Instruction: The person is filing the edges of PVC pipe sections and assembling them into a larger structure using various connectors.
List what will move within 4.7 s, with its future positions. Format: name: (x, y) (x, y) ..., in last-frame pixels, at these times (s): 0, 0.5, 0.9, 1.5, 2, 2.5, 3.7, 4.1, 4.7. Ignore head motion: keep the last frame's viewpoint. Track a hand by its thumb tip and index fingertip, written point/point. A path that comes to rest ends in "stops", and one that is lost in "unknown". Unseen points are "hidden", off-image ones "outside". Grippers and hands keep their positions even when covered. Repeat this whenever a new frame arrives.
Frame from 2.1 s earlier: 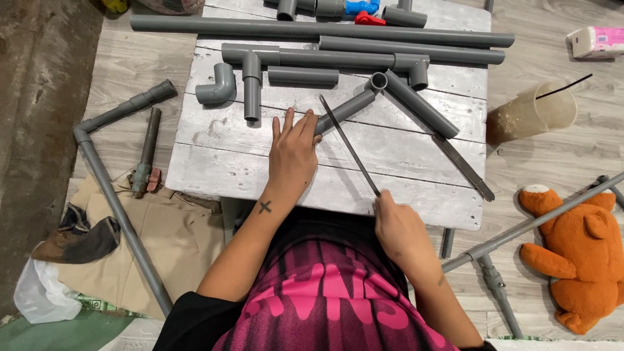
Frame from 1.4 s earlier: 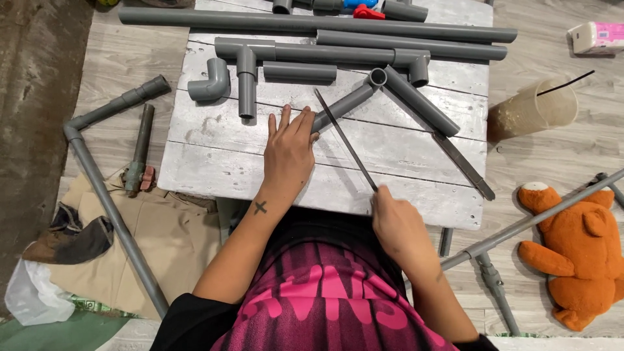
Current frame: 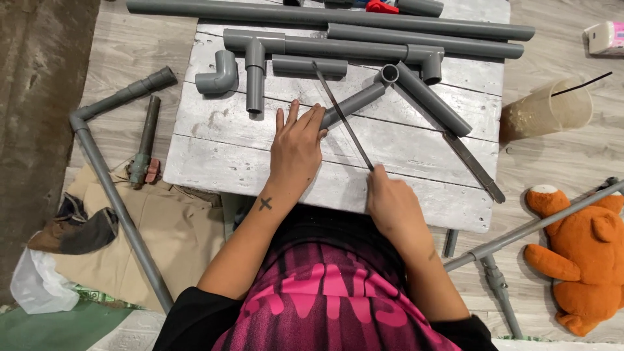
hacksaw blade with black handle: (348, 127) (369, 162) (354, 134) (349, 126) (342, 116) (355, 138) (371, 166) (330, 118) (353, 135)
right hand: (370, 179)/(377, 183) (390, 215)/(395, 221) (378, 183)/(383, 190) (370, 181)/(376, 187) (364, 168)/(371, 173) (380, 190)/(385, 192) (390, 219)/(398, 223) (361, 167)/(367, 172) (381, 179)/(385, 190)

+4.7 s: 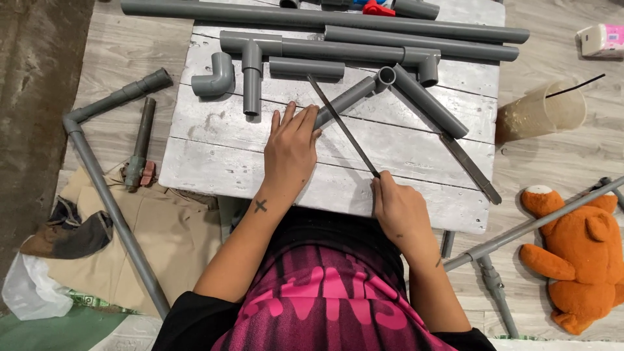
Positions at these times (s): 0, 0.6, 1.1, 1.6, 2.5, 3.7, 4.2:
hacksaw blade with black handle: (349, 136) (345, 127) (353, 141) (368, 160) (372, 146) (346, 129) (352, 140)
right hand: (376, 180)/(381, 190) (371, 172)/(378, 184) (376, 184)/(383, 194) (391, 206)/(399, 218) (400, 190)/(404, 189) (376, 174)/(373, 169) (377, 188)/(382, 199)

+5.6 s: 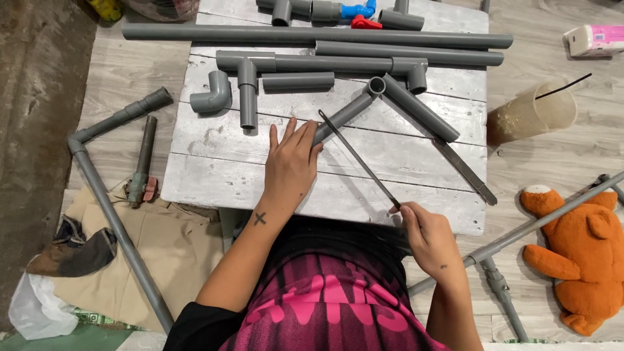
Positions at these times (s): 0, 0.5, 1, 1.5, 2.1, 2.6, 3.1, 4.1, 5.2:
hacksaw blade with black handle: (366, 167) (384, 152) (387, 150) (385, 148) (362, 160) (355, 159) (359, 153) (356, 179) (364, 166)
left hand: (322, 144)/(316, 122) (325, 146)/(323, 121) (323, 142)/(321, 120) (334, 144)/(333, 140) (303, 138)/(312, 112) (320, 147)/(316, 125) (331, 146)/(324, 125) (267, 123)/(272, 123) (322, 145)/(317, 124)
right hand: (405, 206)/(394, 221) (405, 200)/(406, 199) (402, 197)/(407, 195) (402, 194)/(405, 192) (396, 206)/(395, 195) (388, 204)/(382, 192) (388, 207)/(379, 196) (398, 223)/(385, 215) (400, 209)/(392, 194)

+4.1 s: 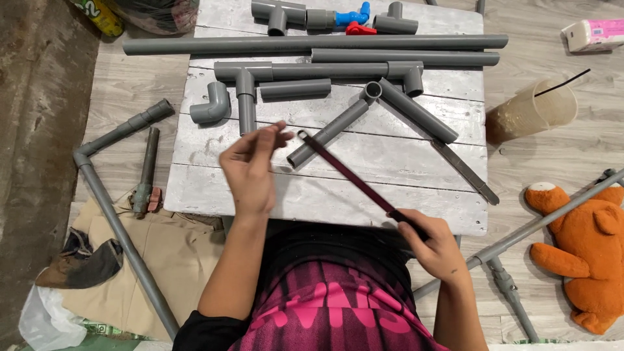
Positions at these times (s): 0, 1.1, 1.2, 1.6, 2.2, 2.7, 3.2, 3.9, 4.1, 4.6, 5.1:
hacksaw blade with black handle: (359, 182) (366, 169) (367, 170) (350, 156) (353, 158) (363, 169) (350, 160) (336, 150) (354, 150) (343, 151) (340, 149)
left hand: (270, 129)/(274, 129) (324, 150)/(318, 129) (324, 151)/(320, 131) (325, 151)/(321, 131) (322, 149)/(316, 130) (320, 148)/(312, 128) (319, 148)/(312, 129) (323, 151)/(319, 131) stops
right hand: (402, 224)/(390, 217) (404, 211)/(395, 196) (403, 211)/(394, 196) (383, 201)/(376, 184) (392, 201)/(385, 185) (403, 214)/(396, 196) (385, 207)/(378, 188) (371, 197)/(365, 180) (380, 199)/(375, 185) (374, 195)/(371, 186) (369, 198)/(375, 205)

